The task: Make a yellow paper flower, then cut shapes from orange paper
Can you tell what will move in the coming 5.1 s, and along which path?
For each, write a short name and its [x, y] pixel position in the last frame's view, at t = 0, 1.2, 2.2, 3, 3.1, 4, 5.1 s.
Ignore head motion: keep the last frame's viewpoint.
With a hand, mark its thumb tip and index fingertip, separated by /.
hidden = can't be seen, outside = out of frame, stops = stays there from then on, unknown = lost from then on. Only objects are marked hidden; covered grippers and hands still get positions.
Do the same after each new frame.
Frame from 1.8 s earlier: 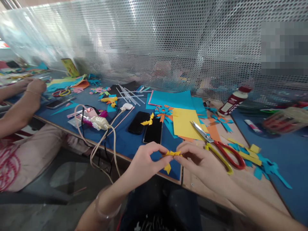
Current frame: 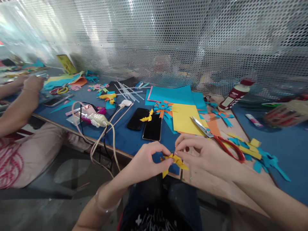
partly assembled yellow paper flower: [173, 162] [170, 155] [169, 154] [173, 153] [173, 153] [173, 157] [168, 153]
left hand: [173, 160]/[172, 159] [168, 150]/[166, 153] [168, 150]/[168, 152] [169, 151]/[167, 152] [170, 151]/[168, 152] [174, 154]/[169, 157] [171, 149]/[167, 147]
right hand: [176, 153]/[176, 157] [175, 156]/[176, 156] [172, 153]/[172, 151] [172, 152]/[172, 152] [171, 152]/[172, 153] [176, 148]/[180, 156] [176, 147]/[174, 151]

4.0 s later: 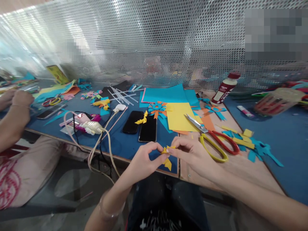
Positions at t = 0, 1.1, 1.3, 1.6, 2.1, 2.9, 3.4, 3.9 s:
partly assembled yellow paper flower: [167, 157] [162, 154] [162, 153] [159, 151] [151, 149] [141, 146] [112, 153] [108, 153]
yellow hot glue gun: [103, 103] [103, 103] [103, 103] [103, 103] [103, 103] [103, 103] [97, 103] [94, 103]
left hand: [167, 154]/[164, 157] [164, 149]/[161, 148] [163, 149]/[161, 148] [158, 149]/[157, 147] [149, 148]/[150, 147] [137, 144]/[139, 143] [106, 152]/[108, 150] [101, 152]/[104, 150]
right hand: [169, 148]/[173, 155] [169, 147]/[168, 151] [169, 147]/[167, 151] [165, 144]/[163, 150] [153, 143]/[153, 148] [145, 131]/[143, 135] [99, 102]/[103, 103] [95, 105]/[99, 103]

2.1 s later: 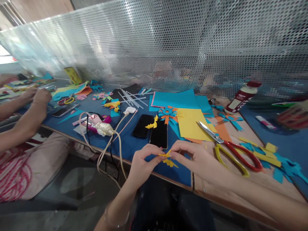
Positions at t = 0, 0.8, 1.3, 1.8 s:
partly assembled yellow paper flower: [167, 158] [156, 154] [125, 159] [121, 158]
yellow hot glue gun: [114, 105] [114, 105] [109, 105] [106, 104]
left hand: [164, 157]/[165, 155] [151, 151]/[152, 150] [119, 157]/[121, 155] [114, 156]/[116, 154]
right hand: [170, 152]/[169, 157] [161, 138]/[158, 142] [112, 104]/[115, 106] [108, 107]/[111, 105]

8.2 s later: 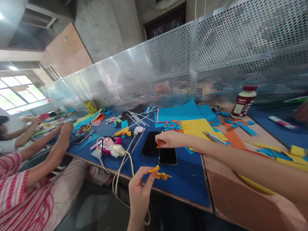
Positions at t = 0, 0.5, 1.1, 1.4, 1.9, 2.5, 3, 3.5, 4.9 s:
partly assembled yellow paper flower: [159, 174] [171, 180] [171, 171] [174, 175] [174, 180] [177, 181] [175, 177] [178, 180] [180, 181]
folded yellow paper petal: [159, 146] [174, 173] [171, 166] [173, 168] [171, 170] [173, 170] [179, 176] [176, 176] [179, 176]
left hand: [154, 172]/[155, 170] [169, 171]/[169, 170] [168, 168]/[168, 168] [171, 174]/[172, 173] [172, 179]/[172, 177] [175, 181]/[177, 180] [169, 175]/[172, 173] [174, 180]/[177, 178] [177, 179]/[178, 180]
right hand: [162, 147]/[160, 145] [181, 175]/[183, 178] [172, 172]/[174, 169] [174, 173]/[176, 171] [176, 175]/[174, 175] [176, 176]/[180, 180] [191, 178]/[185, 182] [189, 179]/[185, 184] [188, 174]/[186, 181]

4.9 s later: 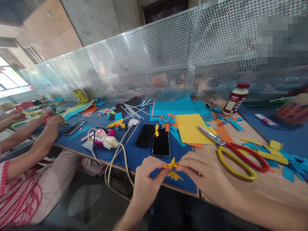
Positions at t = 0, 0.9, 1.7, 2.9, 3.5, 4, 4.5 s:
folded yellow paper petal: [174, 165] [172, 162] [172, 162] [178, 169] [181, 168] [179, 162] [180, 164]
right hand: [180, 163]/[178, 170] [177, 162]/[176, 165] [177, 162]/[178, 169] [175, 173]/[175, 171] [178, 168]/[178, 172] [179, 163]/[182, 169] [178, 166]/[179, 169]

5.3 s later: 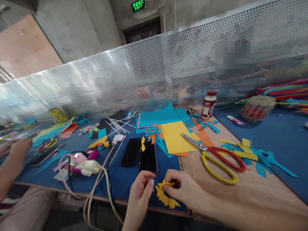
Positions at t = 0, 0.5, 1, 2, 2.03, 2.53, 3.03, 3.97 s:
partly assembled yellow paper flower: [165, 195] [165, 194] [164, 193] [156, 183] [156, 182] [155, 180] [145, 184] [117, 193]
yellow hot glue gun: [100, 142] [100, 142] [100, 142] [100, 142] [100, 142] [100, 142] [100, 142] [92, 130]
left hand: [152, 177]/[155, 178] [160, 183]/[158, 188] [159, 185]/[158, 187] [151, 176]/[150, 181] [152, 176]/[151, 179] [155, 178]/[153, 181] [140, 182]/[140, 186] [110, 194]/[111, 196]
right hand: [164, 187]/[168, 189] [163, 186]/[168, 189] [164, 188]/[168, 191] [163, 183]/[160, 183] [163, 182]/[160, 183] [162, 182]/[160, 178] [141, 154]/[146, 147] [96, 142]/[95, 138]

